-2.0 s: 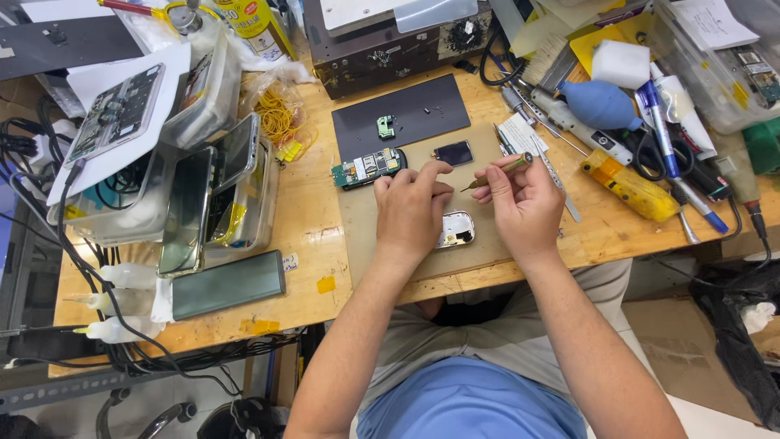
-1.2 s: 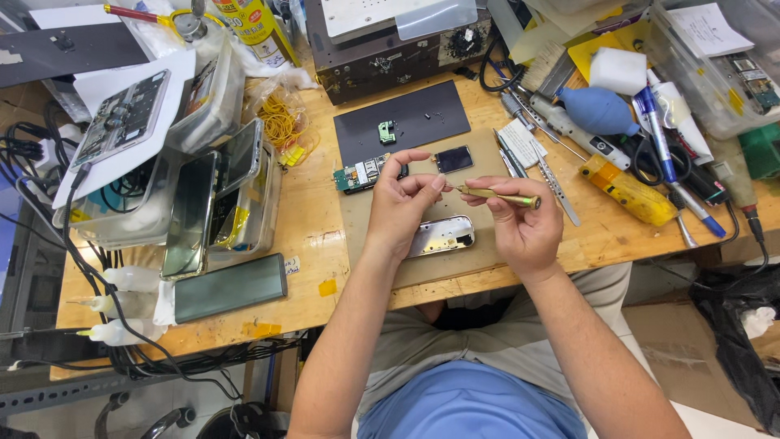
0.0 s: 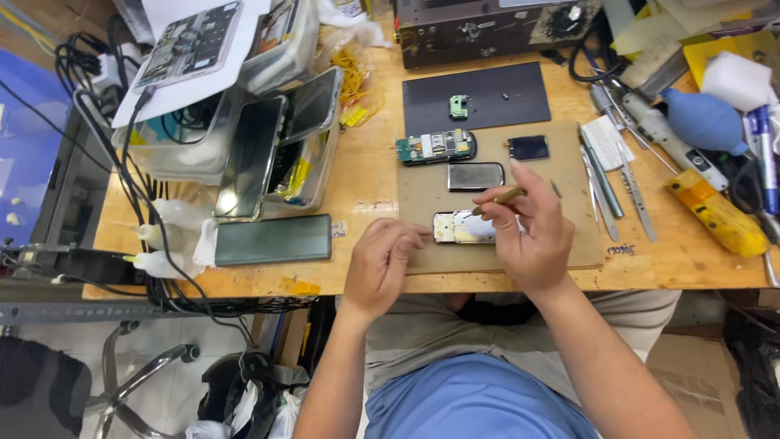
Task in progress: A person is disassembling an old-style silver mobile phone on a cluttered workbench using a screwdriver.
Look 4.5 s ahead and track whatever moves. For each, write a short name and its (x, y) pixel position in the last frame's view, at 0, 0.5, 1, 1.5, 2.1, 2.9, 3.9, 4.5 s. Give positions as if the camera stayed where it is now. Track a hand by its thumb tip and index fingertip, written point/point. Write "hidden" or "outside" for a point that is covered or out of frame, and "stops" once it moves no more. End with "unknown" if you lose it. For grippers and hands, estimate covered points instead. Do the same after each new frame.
gold precision screwdriver: (500, 201) (447, 202) (428, 197) (428, 199) (437, 201) (565, 173) (468, 227) (430, 233)
left hand: (409, 235)/(423, 250) (413, 241)/(419, 252) (411, 239)/(416, 253) (412, 241)/(416, 254) (423, 240)/(427, 245) (463, 221)/(458, 205) (439, 271)/(416, 193) (439, 274)/(424, 204)
right hand: (490, 201)/(518, 165) (448, 201)/(458, 168) (422, 205)/(423, 162) (428, 204)/(419, 170) (431, 206)/(427, 175) (564, 167)/(607, 134) (463, 228)/(479, 196) (425, 242)/(422, 210)

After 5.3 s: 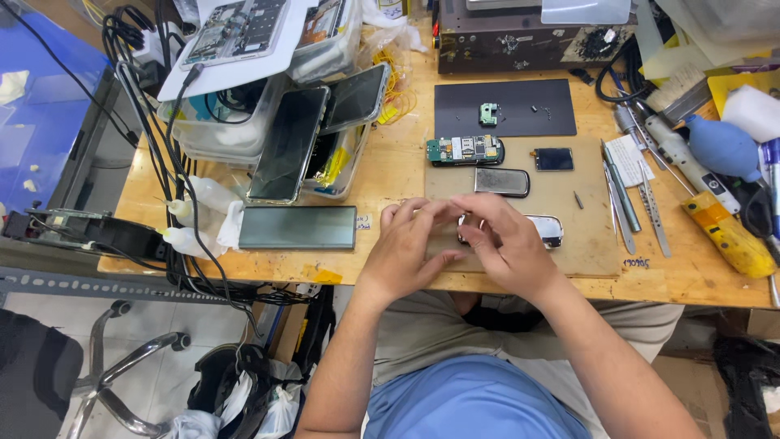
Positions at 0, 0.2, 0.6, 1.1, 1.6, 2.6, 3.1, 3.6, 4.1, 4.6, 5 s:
gold precision screwdriver: (468, 218) (472, 217) (570, 231) (683, 248) (679, 225) stops
green phone main circuit board: (462, 149) (462, 149) (462, 149) (462, 149) (473, 150) (488, 208) (515, 224) (523, 224) stops
left hand: (456, 255)/(451, 204) (456, 254)/(455, 214) (450, 235)/(451, 223) (451, 169)/(451, 132) (462, 173)/(450, 133) (472, 230)/(468, 192) (498, 241)/(511, 205) (505, 237)/(517, 198) (507, 247)/(522, 202) stops
right hand: (458, 227)/(453, 198) (463, 225)/(458, 196) (469, 223)/(476, 205) (679, 238)/(658, 231) (667, 233)/(671, 225) (537, 249)/(537, 240) (546, 249)/(549, 242) (552, 255)/(545, 250) (551, 255)/(549, 249) (552, 257)/(581, 243) (565, 262)/(583, 264)

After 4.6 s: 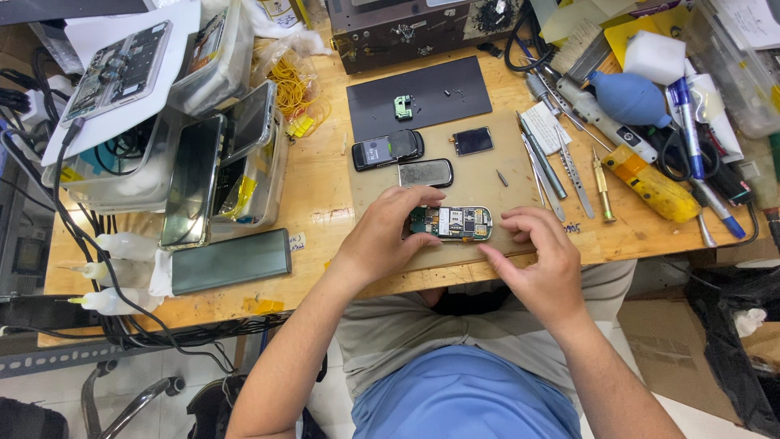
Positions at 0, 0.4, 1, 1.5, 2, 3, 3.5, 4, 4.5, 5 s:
silver phone housing: (445, 224) (444, 223) (442, 223) (443, 223) (440, 223) (436, 224) (437, 226) (447, 211) (465, 191) (460, 196)
green phone main circuit board: (450, 222) (449, 221) (447, 221) (448, 222) (448, 222) (440, 222) (445, 224) (454, 215) (460, 201) (456, 207)
left hand: (438, 241)/(442, 196) (436, 243)/(440, 199) (435, 243)/(438, 196) (437, 247)/(439, 199) (422, 263)/(422, 192) (413, 249)/(405, 205) (412, 246)/(406, 209) (413, 216)/(416, 176) (429, 216)/(437, 205) (434, 235)/(435, 213)
right hand: (482, 243)/(504, 225) (496, 245)/(511, 245) (474, 235)/(479, 235) (476, 241)/(487, 227) (477, 245)/(489, 198) (435, 250)/(431, 228) (454, 253)/(446, 195) (451, 215)/(438, 201) (464, 200)/(474, 188) (458, 212)/(470, 197)

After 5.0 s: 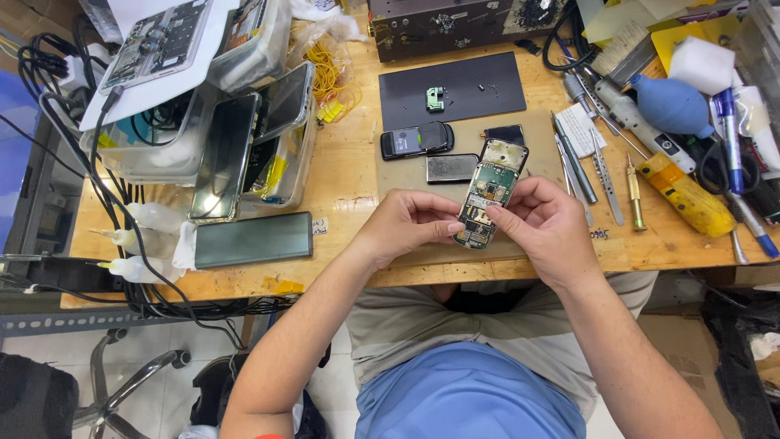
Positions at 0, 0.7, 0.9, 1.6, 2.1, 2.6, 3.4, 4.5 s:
silver phone housing: (491, 193) (489, 206) (488, 206) (499, 158) (497, 161) (493, 160) (486, 167) (492, 162)
green phone main circuit board: (486, 204) (485, 216) (483, 216) (493, 168) (491, 171) (488, 171) (481, 176) (488, 172)
left hand: (461, 230)/(463, 208) (466, 241)/(463, 222) (466, 241)/(464, 222) (466, 188)/(468, 170) (466, 198)/(470, 174) (469, 196)/(466, 173) (464, 199)/(463, 180) (461, 195)/(466, 172)
right hand: (488, 208)/(502, 194) (493, 223)/(504, 212) (489, 220)/(500, 206) (492, 171)/(505, 157) (495, 172)/(508, 151) (490, 170)/(502, 147) (490, 179)/(498, 157) (493, 173)/(504, 151)

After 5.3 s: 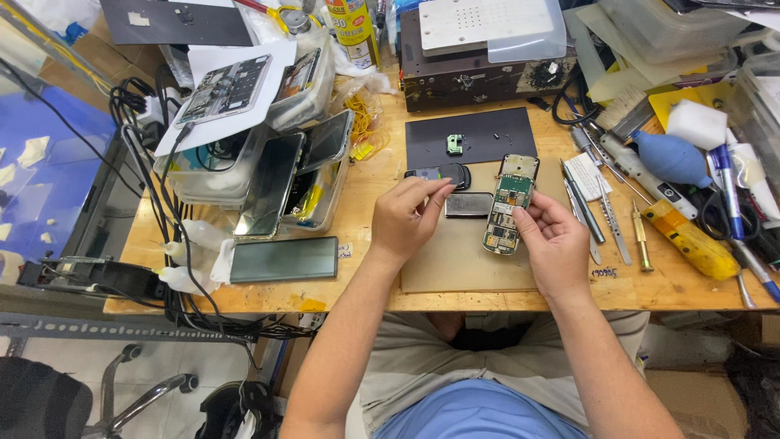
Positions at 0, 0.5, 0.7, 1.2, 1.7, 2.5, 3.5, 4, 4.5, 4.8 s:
silver phone housing: (509, 205) (544, 198) (534, 194) (544, 192) (543, 190) (532, 190) (527, 199) (515, 205) (505, 221) (502, 223)
green phone main circuit board: (507, 215) (540, 206) (528, 202) (540, 200) (539, 200) (527, 198) (527, 209) (521, 210) (515, 224) (512, 227)
small black cover piece: hidden hidden hidden hidden hidden hidden (430, 152) (450, 178) (440, 215) (436, 215)
left hand: (452, 188)/(453, 179) (431, 189)/(446, 162) (448, 193)/(462, 175) (413, 190)/(422, 159) (414, 197)/(417, 158) (452, 187)/(448, 150) (416, 149)/(419, 143) (439, 177)/(441, 170) (435, 218)/(428, 205) (429, 217)/(429, 197)
right hand: (512, 209)/(522, 190) (549, 205)/(556, 182) (538, 208)/(547, 182) (553, 200)/(558, 173) (551, 204)/(564, 176) (540, 203)/(556, 177) (541, 206)/(545, 181) (501, 225)/(512, 182) (504, 240)/(505, 199) (502, 241)/(506, 202)

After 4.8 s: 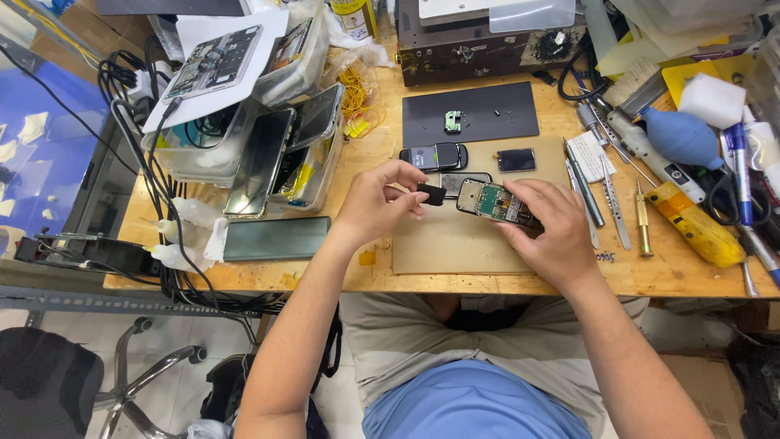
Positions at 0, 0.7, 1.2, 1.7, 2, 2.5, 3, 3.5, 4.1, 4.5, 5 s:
silver phone housing: (498, 204) (491, 212) (496, 212) (504, 210) (498, 212) (495, 218) stops
green phone main circuit board: (508, 207) (498, 214) (504, 216) (509, 214) (506, 216) (501, 221) stops
small black cover piece: (430, 194) (458, 205) (466, 199) (473, 190) (468, 197) (464, 205) stops
left hand: (423, 197)/(423, 176) (454, 190)/(449, 174) (459, 198)/(453, 187) (474, 193)/(460, 184) (449, 195)/(461, 190) (454, 202)/(458, 198) (457, 213)/(457, 196) (460, 213)/(459, 193) (456, 206)/(459, 192) stops
right hand: (497, 222)/(503, 182) (489, 230)/(494, 191) (491, 228)/(500, 192) (495, 226)/(510, 191) (493, 229)/(504, 194) (489, 232)/(496, 196) stops

